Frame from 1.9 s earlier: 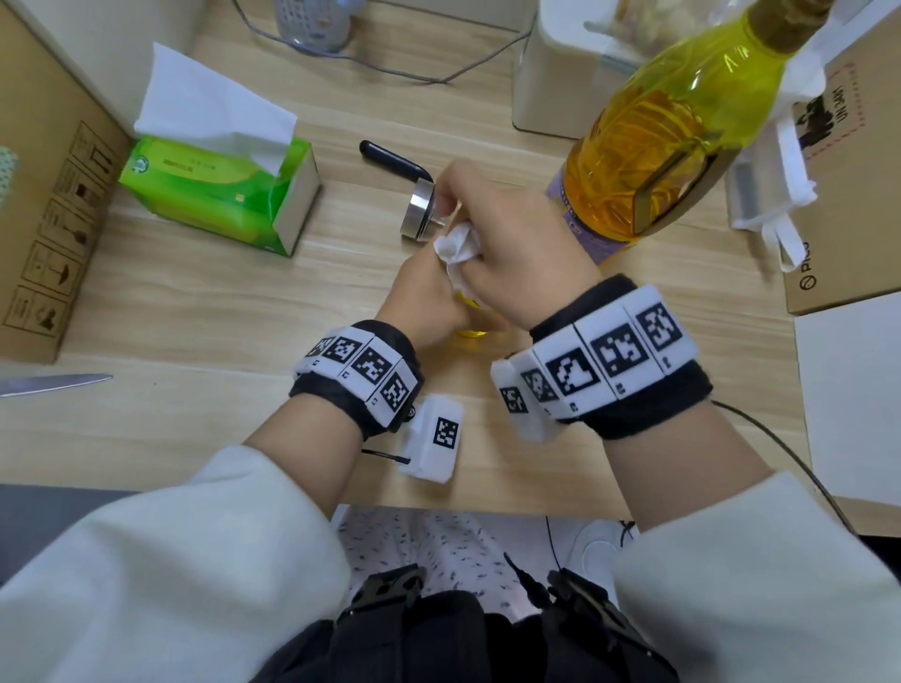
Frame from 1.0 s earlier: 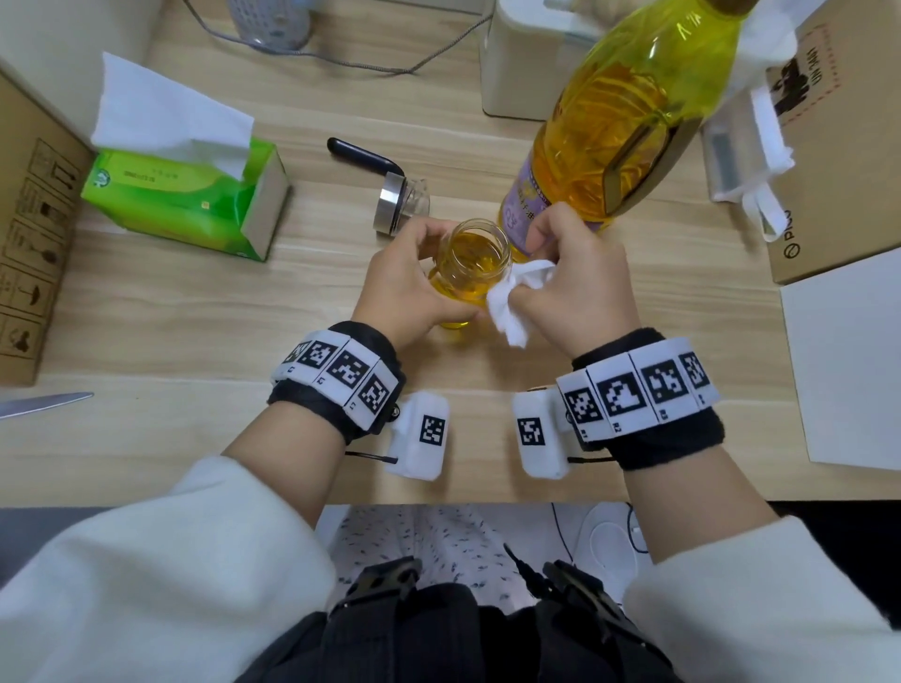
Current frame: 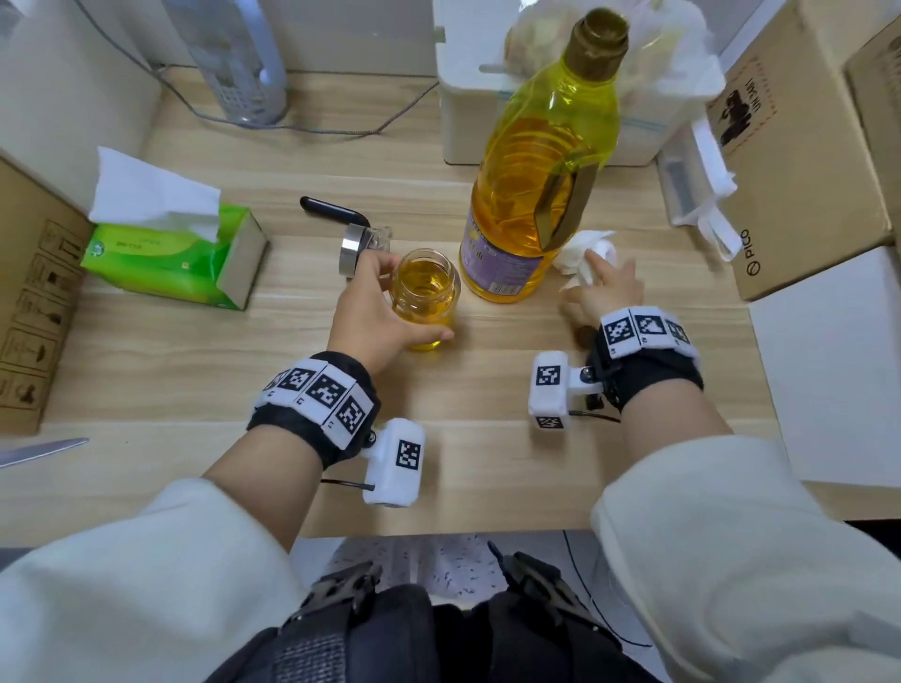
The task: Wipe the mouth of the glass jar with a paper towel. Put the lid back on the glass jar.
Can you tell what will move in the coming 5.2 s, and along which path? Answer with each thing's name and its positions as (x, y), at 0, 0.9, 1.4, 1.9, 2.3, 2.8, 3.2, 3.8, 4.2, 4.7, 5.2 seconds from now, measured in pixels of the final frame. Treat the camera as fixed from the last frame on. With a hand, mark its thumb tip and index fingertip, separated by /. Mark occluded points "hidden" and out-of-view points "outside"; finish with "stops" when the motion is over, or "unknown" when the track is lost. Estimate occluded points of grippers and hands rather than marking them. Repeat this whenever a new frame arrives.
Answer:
white paper towel: (583, 253) (600, 296) stops
small glass jar of oil: (424, 293) (310, 307) (342, 288) (358, 300) (375, 295) (349, 259) (352, 208) (346, 184) (335, 187) (346, 174) (354, 154)
steel jar lid with black handle: (359, 248) (360, 251) (366, 222) (343, 257) (363, 252) (345, 190) (334, 85) (294, 6) (281, 10) outside outside
left hand: (454, 333)/(405, 267) (336, 350)/(290, 280) (371, 336)/(333, 270) (387, 336)/(359, 274) (392, 339)/(372, 275) (376, 297)/(350, 228) (386, 268)/(357, 185) (375, 255)/(328, 164) (373, 268)/(338, 166) (380, 255)/(362, 154) (387, 256)/(354, 140)
right hand: (569, 289)/(584, 251) (341, 291)/(347, 228) (337, 258)/(345, 181) (360, 296)/(298, 243) (376, 291)/(329, 241) (343, 262)/(297, 129) (322, 189)/outside (257, 77)/outside outside (297, 105)/outside (286, 65)/outside

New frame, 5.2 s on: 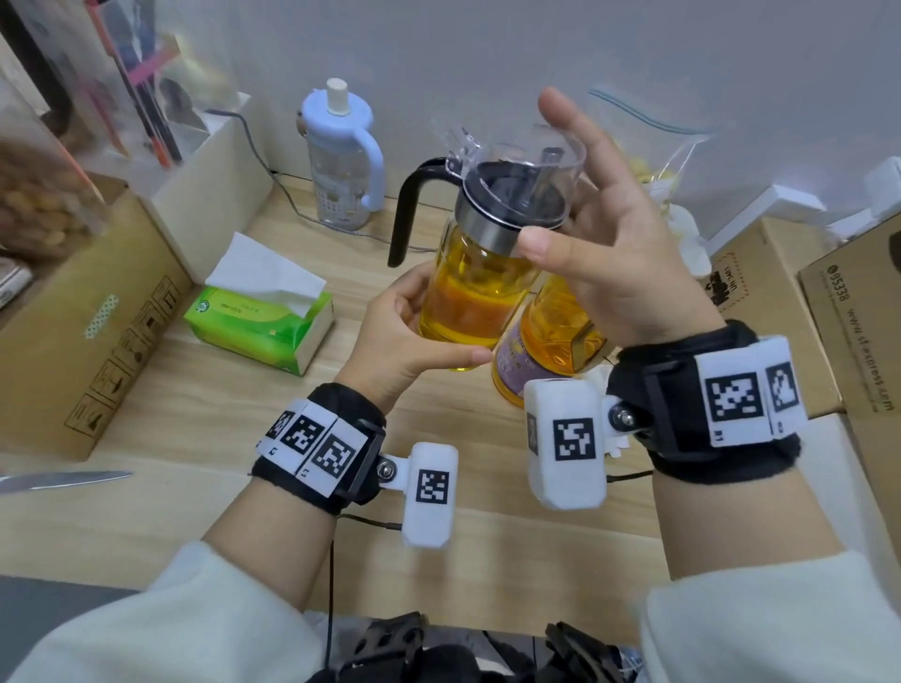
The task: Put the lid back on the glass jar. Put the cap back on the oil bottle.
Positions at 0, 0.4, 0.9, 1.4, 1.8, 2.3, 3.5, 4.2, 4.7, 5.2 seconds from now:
small glass jar of oil: (474, 289) (486, 292) (508, 306) (511, 322) (512, 288) (465, 289) (405, 355) (437, 349) stops
steel jar lid with black handle: (512, 194) (533, 201) (567, 216) (569, 190) (566, 171) (496, 205) (416, 321) stops
small gold bottle cap: hidden hidden hidden hidden hidden hidden (571, 429) (596, 438) (610, 443) (672, 376)
left hand: (487, 363)/(471, 278) (493, 368)/(482, 279) (507, 381)/(506, 288) (491, 378)/(536, 308) (516, 357)/(520, 288) (495, 347)/(470, 263) (410, 371)/(443, 314) (538, 288)/(547, 208) (649, 324)/(602, 247) (641, 332)/(601, 256)
right hand: (496, 257)/(530, 117) (654, 124)/(527, 71) (662, 132)/(531, 169) (556, 240)/(537, 149) (522, 228)/(557, 136) (455, 249)/(499, 172) (396, 370)/(436, 329) (595, 436)/(603, 398) (575, 453)/(601, 434) (635, 381)/(658, 351)

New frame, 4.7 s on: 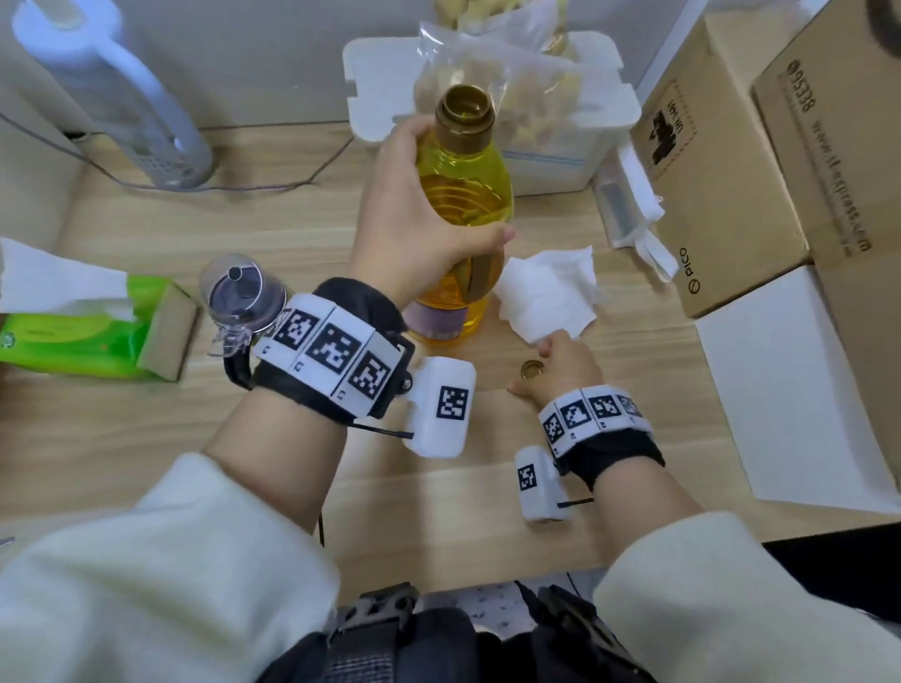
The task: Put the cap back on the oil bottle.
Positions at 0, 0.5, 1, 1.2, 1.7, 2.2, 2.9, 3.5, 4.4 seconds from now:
small gold bottle cap: (532, 370) (556, 290) (501, 101) (457, 97) (431, 116) (422, 125) (418, 127) (409, 123) (421, 134)
left hand: (520, 224)/(445, 128) (512, 238)/(446, 141) (513, 261)/(450, 153) (513, 262)/(452, 153) (508, 264)/(450, 158) (508, 262)/(446, 152) (507, 259)/(450, 153) (510, 265)/(453, 155) (504, 268)/(452, 157)
right hand: (510, 383)/(539, 353) (539, 295)/(560, 249) (492, 144)/(521, 35) (475, 140)/(453, 61) (455, 151)/(415, 80) (451, 153)/(414, 84) (409, 157)/(440, 94) (408, 152)/(465, 142) (428, 158)/(446, 104)

